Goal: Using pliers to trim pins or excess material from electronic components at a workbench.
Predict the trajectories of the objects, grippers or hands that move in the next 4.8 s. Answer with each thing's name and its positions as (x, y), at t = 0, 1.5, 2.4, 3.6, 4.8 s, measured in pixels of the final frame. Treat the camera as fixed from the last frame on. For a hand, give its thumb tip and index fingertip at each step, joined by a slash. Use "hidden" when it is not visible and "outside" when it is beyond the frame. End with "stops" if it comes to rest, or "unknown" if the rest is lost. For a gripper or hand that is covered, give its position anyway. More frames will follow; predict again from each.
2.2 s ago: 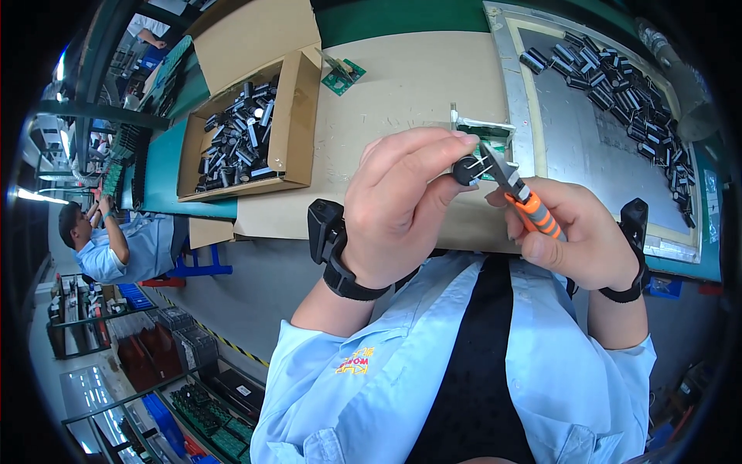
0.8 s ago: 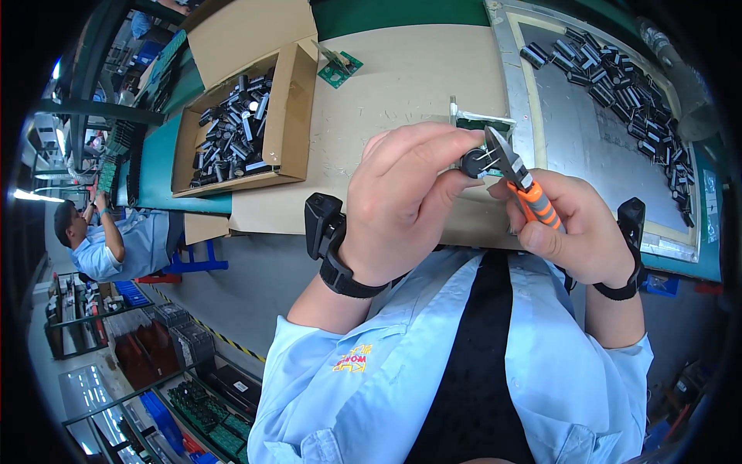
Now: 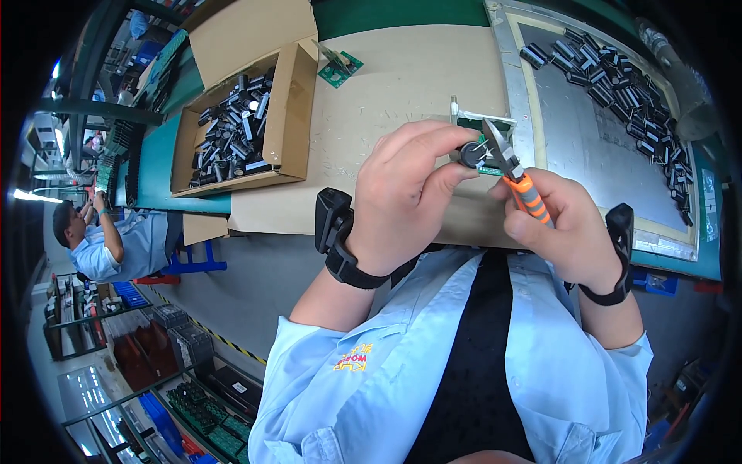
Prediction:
orange and grey pliers: (517, 176) (511, 186) (512, 186) (527, 159) (641, 141)
black cylindrical capacitor: (471, 154) (452, 148) (457, 148) (442, 143) hidden
left hand: (461, 168)/(466, 134) (455, 164)/(447, 128) (460, 165)/(452, 133) (444, 158)/(438, 122) (473, 168)/(460, 115)
right hand: (512, 223)/(499, 195) (503, 236)/(494, 195) (493, 229)/(506, 191) (522, 198)/(505, 179) (627, 157)/(619, 140)

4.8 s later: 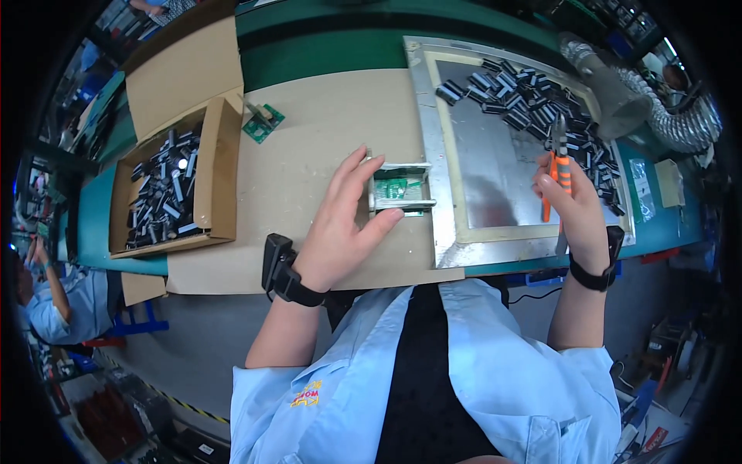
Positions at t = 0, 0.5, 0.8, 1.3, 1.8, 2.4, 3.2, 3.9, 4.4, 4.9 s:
orange and grey pliers: (560, 157) (511, 113) (485, 131) (441, 164) (422, 180) (465, 172) (426, 211) (400, 210) stops
black cylindrical capacitor: hidden hidden (477, 168) (439, 221) (436, 237) (364, 179) (366, 181) (371, 180) stops
left hand: (395, 213)/(379, 163) (392, 206)/(377, 167) (416, 217)/(427, 192) (422, 232)/(430, 199) (426, 249)/(435, 224) (363, 192)/(364, 169) (365, 193)/(366, 169) stops
right hand: (547, 175)/(537, 160) (515, 127)/(517, 117) (486, 164)/(474, 154) (444, 195)/(422, 192) (434, 183)/(407, 198) (465, 199)/(440, 186) (422, 232)/(413, 236) (380, 234)/(390, 248) stops

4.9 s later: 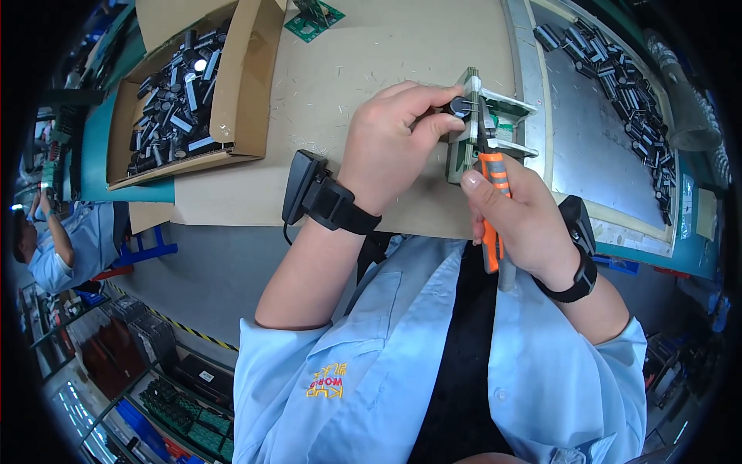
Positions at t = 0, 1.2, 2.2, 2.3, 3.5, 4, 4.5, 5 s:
orange and grey pliers: (490, 157) (555, 162) (645, 187) (647, 189) (672, 218) (688, 221) (664, 174) (625, 119)
green circuit board jig: (495, 126) (495, 126) (498, 133) (500, 133) (521, 152) (508, 148) (505, 145) (502, 145)
black cylindrical capacitor: (459, 107) (260, 46) hidden hidden hidden hidden hidden hidden
left hand: (453, 123)/(460, 93) (286, 54)/(264, 33) (430, 132)/(433, 79) (432, 135)/(437, 81) (453, 151)/(450, 88) (443, 137)/(431, 89) (451, 147)/(447, 101) (461, 168)/(458, 121)
right hand: (464, 172)/(474, 193) (558, 175)/(519, 171) (643, 202)/(624, 178) (642, 203)/(624, 176) (662, 219)/(650, 194) (676, 215)/(670, 200) (652, 182)/(654, 175) (626, 131)/(630, 126)

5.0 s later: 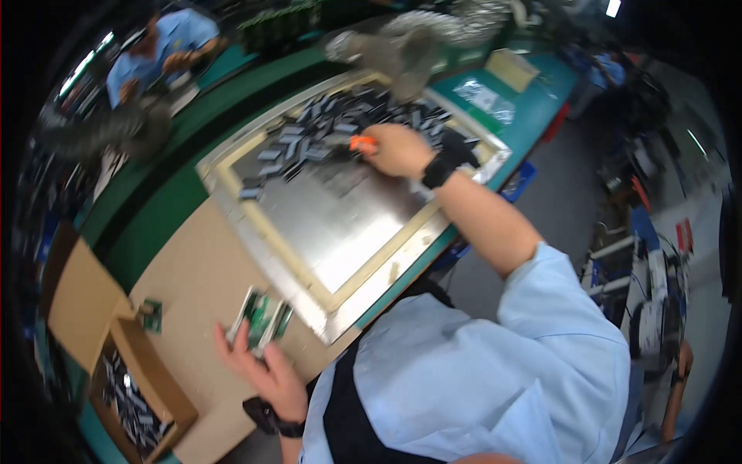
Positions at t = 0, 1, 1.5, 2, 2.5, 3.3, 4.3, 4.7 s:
orange and grey pliers: (359, 144) (348, 146) (332, 161) (303, 274) (281, 298) (295, 260) (305, 322) (295, 324)
black cylindrical capacitor: hidden hidden hidden (311, 309) (288, 352) (242, 334) (250, 335) (252, 333)
left hand: (267, 347)/(242, 325) (273, 340)/(246, 319) (277, 338)/(249, 318) (327, 354)/(294, 339) (304, 357)/(278, 345) (252, 340)/(231, 326) (258, 343)/(239, 330) (259, 343)/(240, 328)
right hand: (368, 151)/(369, 142) (352, 161)/(352, 149) (343, 171)/(337, 155) (322, 311)/(305, 289) (298, 341)/(284, 326) (300, 296)/(288, 279) (324, 348)/(319, 339) (312, 353)/(315, 345)

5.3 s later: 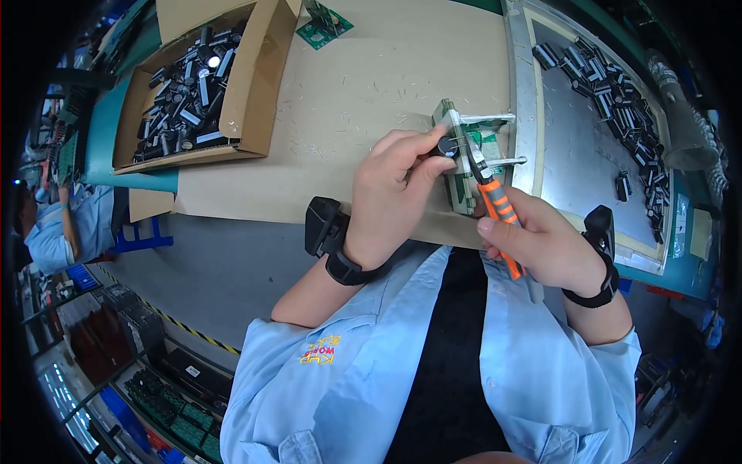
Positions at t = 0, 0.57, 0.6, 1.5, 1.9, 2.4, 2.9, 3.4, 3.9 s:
orange and grey pliers: (488, 184) (488, 186) (488, 186) (529, 175) (614, 163) (615, 100) (581, 106) (566, 145) (564, 120)
black cylindrical capacitor: (446, 146) (447, 147) (447, 147) (199, 81) hidden hidden hidden hidden hidden
black cylindrical capacitor: hidden hidden hidden hidden hidden hidden (558, 127) (497, 157) (444, 138)
left hand: (440, 160)/(440, 129) (439, 161)/(440, 129) (440, 161)/(441, 130) (210, 85)/(193, 78) (266, 84)/(258, 64) (446, 147)/(452, 129) (459, 160)/(460, 136) (478, 169)/(487, 138) (456, 162)/(452, 122)
right hand: (479, 226)/(476, 223) (470, 222)/(481, 229) (471, 222)/(481, 228) (536, 199)/(497, 194) (606, 182)/(582, 164) (608, 116)/(617, 102) (567, 153)/(568, 115) (526, 185)/(529, 143) (534, 172)/(524, 126)

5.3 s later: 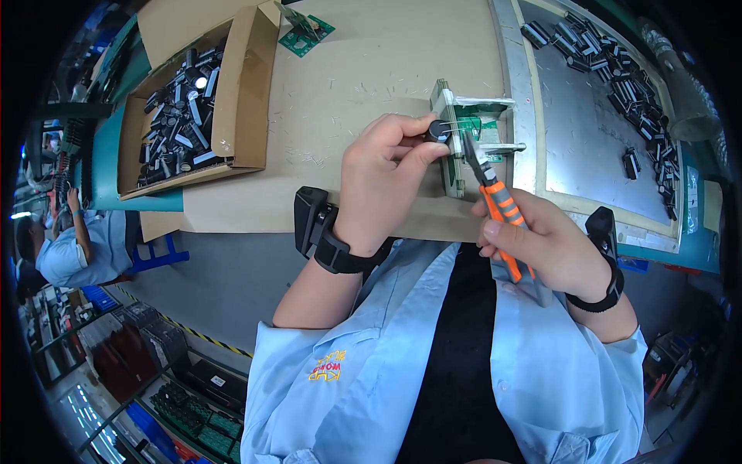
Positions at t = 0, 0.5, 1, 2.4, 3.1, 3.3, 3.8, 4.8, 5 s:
orange and grey pliers: (494, 188) (481, 169) (479, 169) (643, 111) (635, 146) (629, 143) (628, 138) (510, 223) (512, 218)
black cylindrical capacitor: (631, 164) (631, 164) (631, 164) (631, 164) (625, 173) (622, 176) (615, 186) (484, 193) (480, 189)
left hand: (437, 146)/(433, 121) (436, 138)/(434, 117) (433, 138)/(432, 117) (345, 99)/(337, 67) unknown
right hand: (483, 226)/(475, 219) (462, 201)/(465, 214) (458, 197)/(469, 218) (625, 126)/(628, 112) (627, 166)/(636, 148) (625, 166)/(632, 149) (619, 161)/(625, 141) (493, 209)/(501, 186) (490, 214)/(498, 181)

